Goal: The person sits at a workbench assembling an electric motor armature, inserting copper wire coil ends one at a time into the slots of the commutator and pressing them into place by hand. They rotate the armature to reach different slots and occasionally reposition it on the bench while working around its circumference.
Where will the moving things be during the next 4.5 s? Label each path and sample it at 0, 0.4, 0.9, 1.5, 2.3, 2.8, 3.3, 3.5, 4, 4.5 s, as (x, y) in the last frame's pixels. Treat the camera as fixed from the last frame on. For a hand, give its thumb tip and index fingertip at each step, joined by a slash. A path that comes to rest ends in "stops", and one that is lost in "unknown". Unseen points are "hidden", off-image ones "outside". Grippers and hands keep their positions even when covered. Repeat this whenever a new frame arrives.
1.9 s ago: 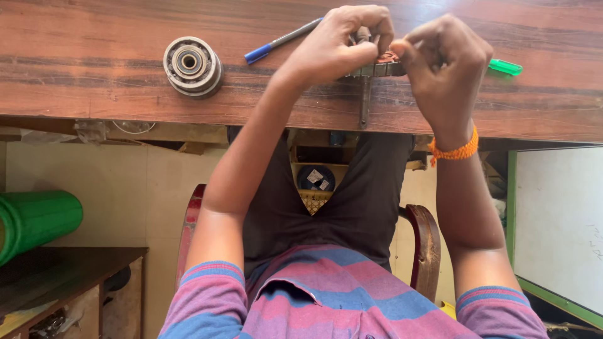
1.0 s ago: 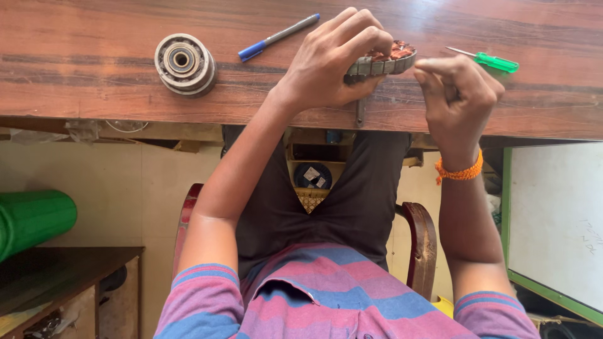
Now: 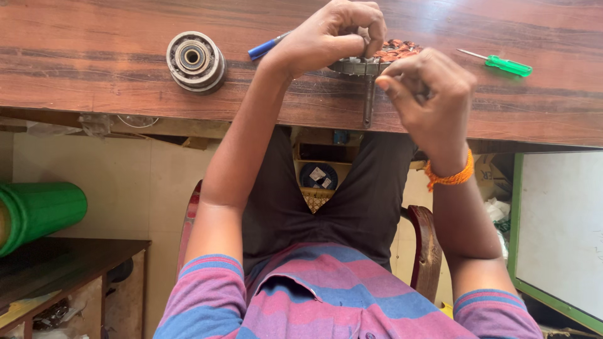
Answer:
copper-wound motor armature with shaft: (379, 59) (381, 64) (389, 68) (393, 64) (381, 61) (396, 69) (392, 71) (382, 69) (388, 65) (387, 67)
left hand: (358, 50)/(369, 53) (378, 81)/(389, 53) (397, 85)/(401, 56) (404, 55)/(380, 51) (371, 58)/(382, 52) (400, 84)/(405, 55) (399, 91)/(395, 61) (409, 67)/(388, 33) (382, 64)/(384, 57) (376, 75)/(374, 62)
right hand: (381, 76)/(392, 76) (376, 93)/(386, 93) (415, 91)/(419, 92) (411, 32)/(423, 36) (378, 84)/(387, 86) (433, 86)/(441, 86) (420, 37)/(425, 39) (406, 33)/(414, 33) (386, 85)/(396, 82) (371, 96)/(376, 96)

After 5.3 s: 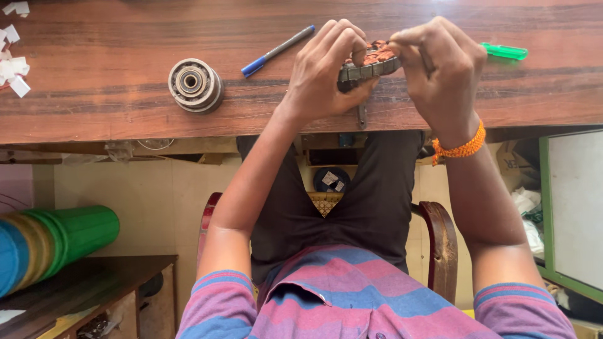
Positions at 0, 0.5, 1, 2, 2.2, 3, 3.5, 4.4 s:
copper-wound motor armature with shaft: (369, 64) (383, 64) (364, 67) (368, 71) (367, 66) (362, 68) stops
left hand: (374, 76)/(352, 60) (381, 48)/(382, 42) (349, 60)/(356, 65) (376, 83)/(377, 55) (376, 61)/(357, 10) (348, 60)/(359, 60) (373, 85)/(370, 55) (351, 65)/(361, 62)
right hand: (398, 42)/(402, 42) (397, 30)/(409, 33) (359, 93)/(366, 91) (394, 48)/(398, 42) (387, 36)/(392, 30) (367, 94)/(374, 95) (404, 79)/(408, 83) (378, 60)/(390, 60)

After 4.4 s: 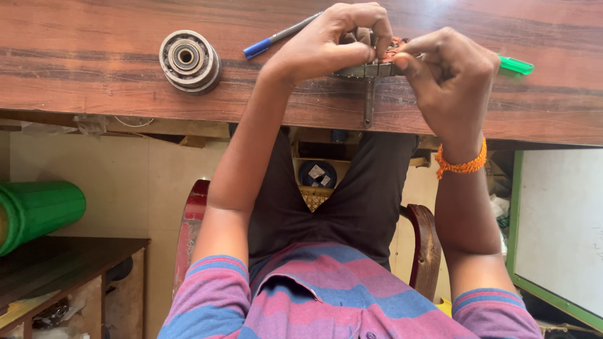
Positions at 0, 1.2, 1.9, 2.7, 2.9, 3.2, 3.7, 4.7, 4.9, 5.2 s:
left hand: (367, 55)/(378, 53) (404, 74)/(394, 48) (363, 57)/(377, 55) (393, 78)/(397, 54) (397, 80)/(389, 50) (408, 38)/outside (363, 55)/(376, 51) (394, 80)/(386, 56) (394, 78)/(382, 56) (397, 81)/(382, 60)
right hand: (399, 52)/(410, 54) (407, 35)/(417, 35) (377, 82)/(388, 84) (432, 53)/(436, 58) (413, 25)/(419, 28) (404, 24)/(412, 18) (379, 76)/(391, 74) (416, 49)/(427, 54) (423, 57)/(436, 64) (423, 50)/(436, 54)

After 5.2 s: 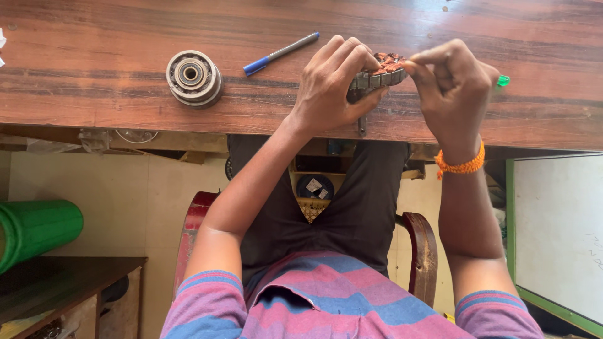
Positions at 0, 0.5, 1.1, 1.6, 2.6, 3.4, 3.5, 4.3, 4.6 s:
copper-wound motor armature with shaft: (376, 74) (381, 70) (370, 69) (372, 74) (368, 75) (380, 70) (379, 71) (374, 67) (367, 66)
left hand: (385, 86)/(370, 67) (390, 50)/(385, 40) (362, 74)/(367, 65) (375, 87)/(359, 69) (357, 72)/(366, 67) (389, 87)/(388, 61) (385, 88)/(385, 63) (366, 55)/(367, 55) (344, 63)/(359, 61)
right hand: (407, 58)/(419, 62) (390, 31)/(405, 36) (365, 95)/(372, 94) (406, 84)/(410, 82) (380, 77)/(390, 75) (406, 77)/(413, 73) (402, 73)/(412, 70) (400, 25)/(410, 25) (358, 89)/(367, 86)

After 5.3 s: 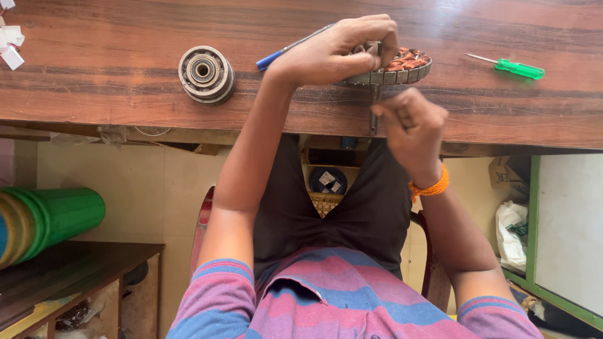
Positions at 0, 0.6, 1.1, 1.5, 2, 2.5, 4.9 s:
left hand: (372, 66)/(382, 58) (391, 86)/(397, 58) (409, 51)/(406, 35) (369, 67)/(380, 64) (385, 95)/(384, 67) (395, 86)/(377, 66) unknown
right hand: (378, 104)/(385, 108) (426, 68)/(432, 66) (415, 30)/(431, 30) (385, 89)/(395, 89) (383, 106)/(386, 106) (432, 73)/(440, 74) unknown

